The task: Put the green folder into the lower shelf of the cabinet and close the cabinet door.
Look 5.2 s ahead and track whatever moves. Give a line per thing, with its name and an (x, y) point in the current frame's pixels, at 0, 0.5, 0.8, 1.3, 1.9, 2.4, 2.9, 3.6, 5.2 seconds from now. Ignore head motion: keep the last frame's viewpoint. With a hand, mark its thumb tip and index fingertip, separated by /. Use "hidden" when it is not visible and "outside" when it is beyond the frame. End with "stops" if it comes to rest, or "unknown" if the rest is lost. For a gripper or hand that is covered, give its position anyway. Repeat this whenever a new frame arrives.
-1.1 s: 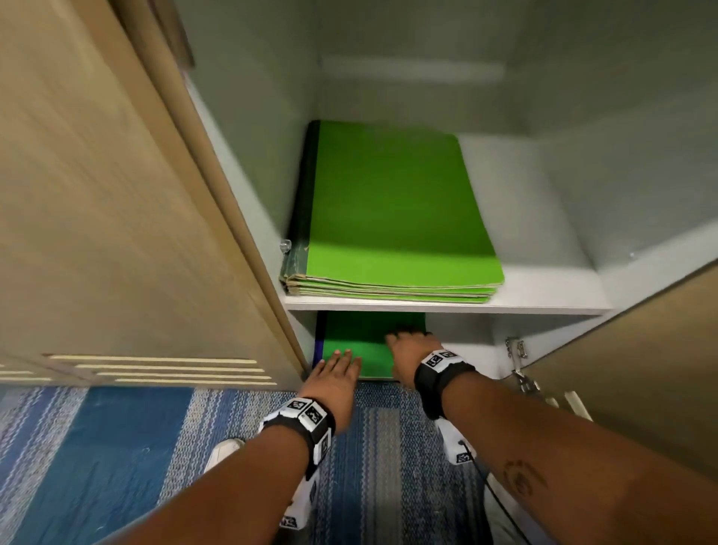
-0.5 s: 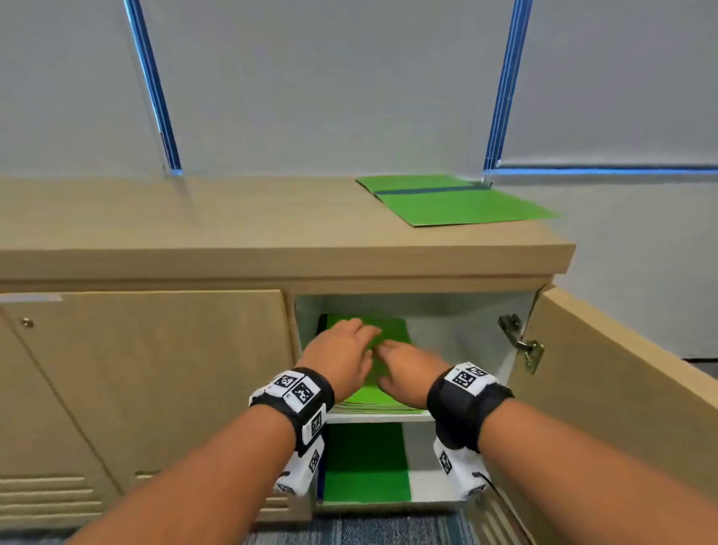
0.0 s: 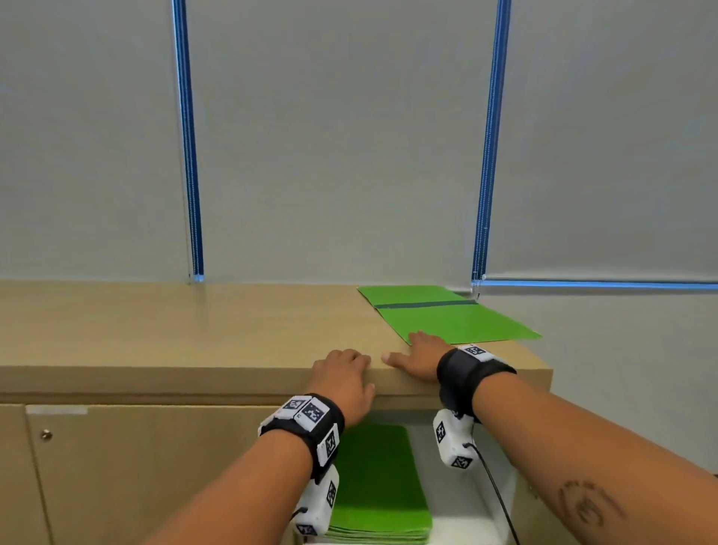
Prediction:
light green folder with dark spine: (440, 314) (427, 337) (400, 335) (410, 312) (380, 320) (382, 471) (394, 488) (377, 476) (393, 508)
wooden cabinet door: (538, 519) (538, 519) (538, 519) (538, 519) (538, 519) (538, 519) (538, 519) (538, 519) outside
left hand: (374, 380)/(369, 355) (372, 378)/(374, 330) (391, 368)/(383, 354) (348, 308)/(328, 298) (319, 305)/(321, 300) (310, 486)/(316, 465) (346, 498)/(325, 464) (366, 527)/(368, 490) (421, 455)/(420, 405)
right hand: (383, 357)/(409, 344) (419, 372)/(435, 405) (448, 353)/(473, 346) (489, 330)/(477, 292) (458, 347)/(453, 316) (439, 497)/(428, 468) (435, 503)/(433, 486) (416, 484)/(416, 464) (532, 471)/(543, 436)

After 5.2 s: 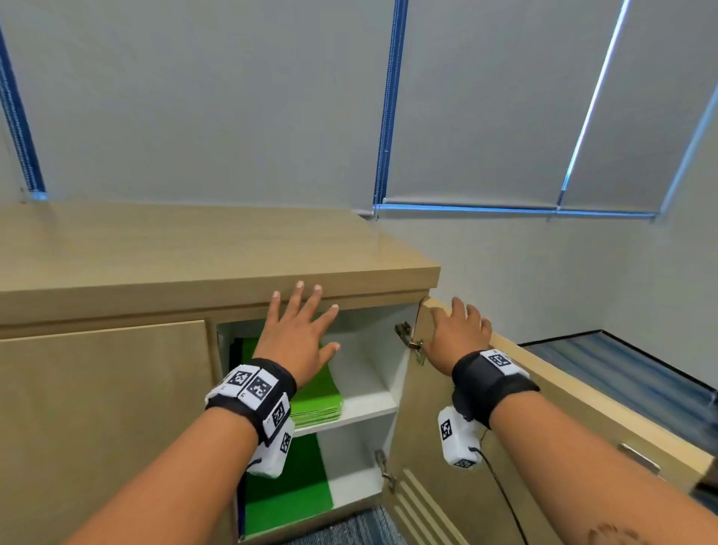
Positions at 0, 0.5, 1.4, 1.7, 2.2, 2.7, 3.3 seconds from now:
wooden cabinet door: (527, 472) (501, 461) (376, 475) (320, 466) (312, 433) (322, 416) (323, 415)
left hand: (340, 341)/(337, 302) (352, 335)/(342, 295) (366, 382)/(345, 354) (322, 381)/(316, 361) (291, 346)/(265, 260) (276, 320)/(267, 266) (270, 316)/(268, 267)
right hand: (424, 341)/(432, 315) (443, 348)/(448, 342) (374, 315)/(393, 330) (342, 332)/(358, 331) (296, 333)/(317, 335) (313, 315)/(310, 322) (315, 313)/(311, 316)

